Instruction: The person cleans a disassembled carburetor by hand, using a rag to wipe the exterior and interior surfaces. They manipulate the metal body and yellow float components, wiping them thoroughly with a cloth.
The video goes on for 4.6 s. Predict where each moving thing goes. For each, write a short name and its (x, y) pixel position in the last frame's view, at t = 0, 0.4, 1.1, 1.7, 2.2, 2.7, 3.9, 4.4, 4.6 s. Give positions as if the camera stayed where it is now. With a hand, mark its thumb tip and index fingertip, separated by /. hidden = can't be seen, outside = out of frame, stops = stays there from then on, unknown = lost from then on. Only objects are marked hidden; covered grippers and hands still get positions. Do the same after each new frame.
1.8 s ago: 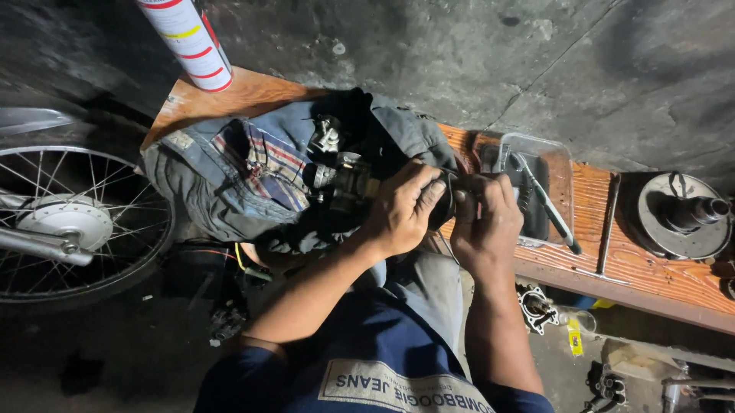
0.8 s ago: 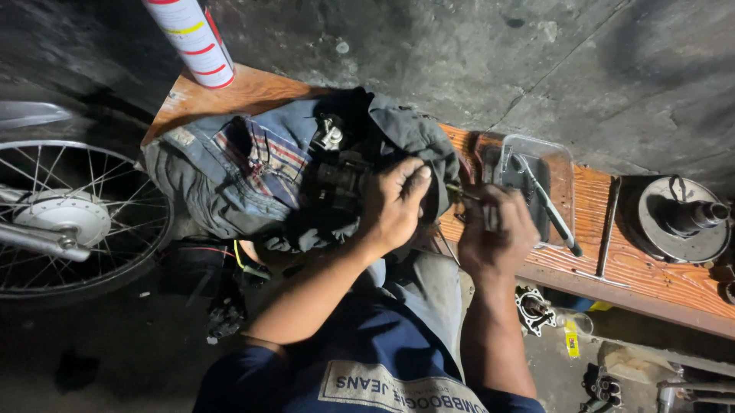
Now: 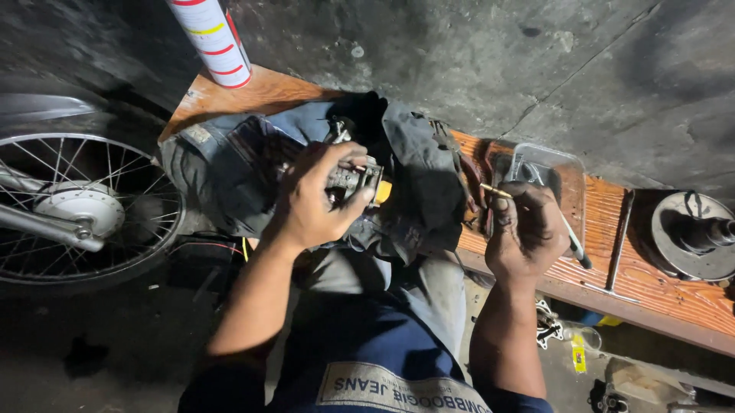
carburetor body with yellow floats: (355, 181) (363, 194) (401, 179) (442, 190) (440, 197) (435, 210) (439, 207) stops
thin brass jet tube: (495, 190) (457, 190) (477, 188) (495, 185) (483, 188) (477, 200) (464, 213) (457, 207) (456, 208)
left hand: (375, 190)/(367, 151) (364, 217)/(383, 156) (409, 216)/(388, 135) (452, 228)/(436, 151) (445, 233)/(433, 162) (438, 245)/(434, 174) (445, 244)/(433, 173) (449, 244)/(434, 170) (450, 242)/(432, 169)
right hand: (502, 193)/(506, 192) (461, 192)/(468, 190) (486, 190)/(490, 182) (507, 183)/(526, 178) (496, 183)/(511, 176) (486, 196)/(498, 191) (473, 214)/(481, 213) (460, 212)/(464, 216) (461, 208)/(462, 212)

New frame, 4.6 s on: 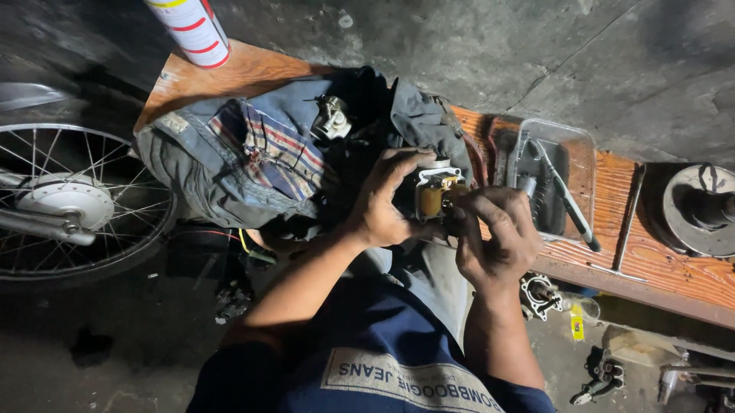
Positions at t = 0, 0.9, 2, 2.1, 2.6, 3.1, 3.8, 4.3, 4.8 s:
left hand: (450, 234)/(429, 156) (454, 232)/(429, 151) (452, 235)/(430, 153) (452, 234)/(429, 153) (451, 232)/(428, 155) (449, 234)/(427, 155) (448, 231)/(428, 160) (454, 222)/(432, 156) (453, 217)/(433, 156)
right hand: (461, 199)/(462, 203) (465, 202)/(470, 192) stops

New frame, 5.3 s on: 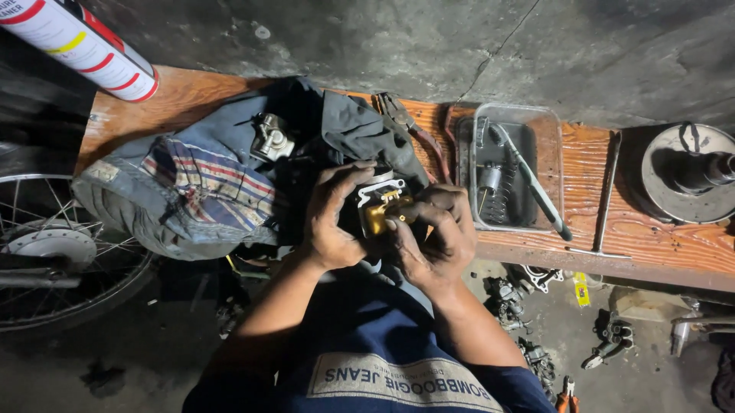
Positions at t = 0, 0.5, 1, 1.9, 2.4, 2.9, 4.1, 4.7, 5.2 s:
carburetor body with yellow floats: (384, 206) (380, 209) (381, 212) (383, 210) (382, 212) (377, 203) (381, 120) (384, 121) (381, 127)
thin brass jet tube: (400, 217) (396, 223) (400, 220) (403, 221) (404, 220) (401, 207) (396, 124) (398, 127) (400, 130)
left hand: (403, 231)/(370, 174) (401, 244)/(366, 175) (403, 251)/(365, 177) (402, 252)/(370, 177) (402, 251)/(370, 179) (396, 250)/(363, 167) (401, 169)/(372, 80) (403, 168)/(375, 82) (402, 173)/(374, 88)
right hand: (397, 218)/(406, 211) (401, 232)/(405, 208) (396, 221)/(412, 213) (404, 235)/(413, 210) (399, 225)/(412, 212) (398, 213)/(405, 197) (395, 132)/(401, 117) (393, 133)/(397, 117) (398, 135)/(411, 123)

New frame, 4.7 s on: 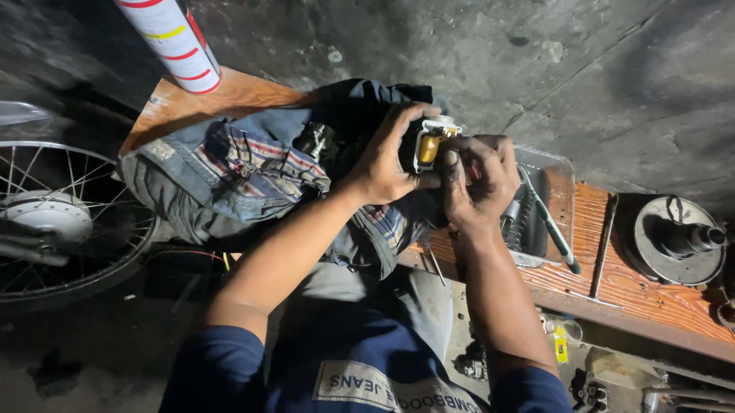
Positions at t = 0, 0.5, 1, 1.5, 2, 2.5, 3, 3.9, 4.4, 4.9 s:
left hand: (446, 188)/(435, 111) (446, 191)/(435, 115) (445, 192)/(432, 118) (445, 193)/(433, 117) (446, 193)/(433, 117) (446, 195)/(433, 119) (446, 194)/(434, 119) (448, 194)/(433, 117) (447, 191)/(432, 115) (437, 169)/(416, 105)
right hand: (450, 154)/(454, 141) (450, 158)/(462, 149) (449, 158)/(460, 149) (455, 159)/(459, 147) (455, 161)/(456, 150) (460, 162)/(458, 149) (462, 164)/(458, 145) (457, 160)/(459, 149) (474, 157)/(474, 141) (472, 201)/(477, 182)

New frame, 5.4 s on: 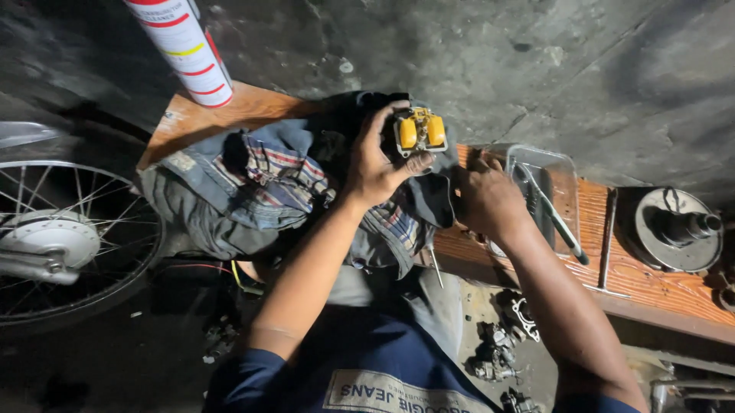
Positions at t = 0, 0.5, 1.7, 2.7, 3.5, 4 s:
carburetor body with yellow floats: (420, 130) (413, 125) (426, 144) (435, 161) stops
metal pliers with red handles: hidden (471, 213) (524, 145) (487, 162) stops
left hand: (433, 159)/(405, 103) (425, 151)/(402, 101) (427, 170)/(417, 114) (436, 186)/(436, 124) stops
right hand: (456, 202)/(457, 189) (465, 192)/(472, 167) (505, 162)/(505, 170) (494, 176)/(497, 157) (501, 182)/(500, 161) (502, 183)/(499, 163)

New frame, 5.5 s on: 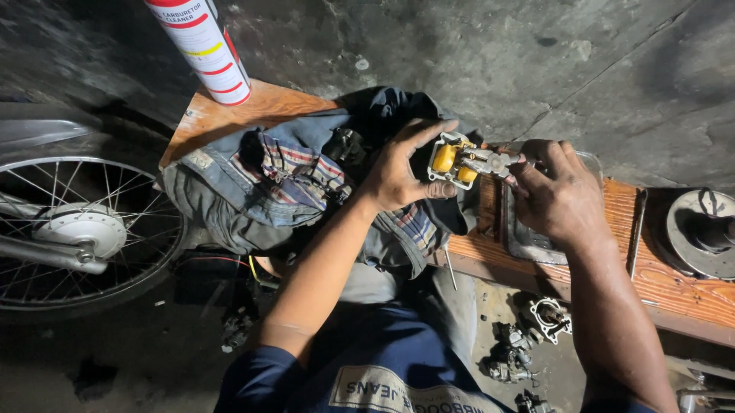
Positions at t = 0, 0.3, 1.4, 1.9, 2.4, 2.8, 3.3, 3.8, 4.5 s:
right hand: (519, 182)/(518, 161) (519, 184)/(518, 162) (512, 182)/(518, 168) (519, 183)/(520, 177) (517, 182)/(520, 180) (519, 186)/(518, 177) (519, 190)/(515, 178) (521, 184)/(516, 184) (513, 173)/(513, 163)

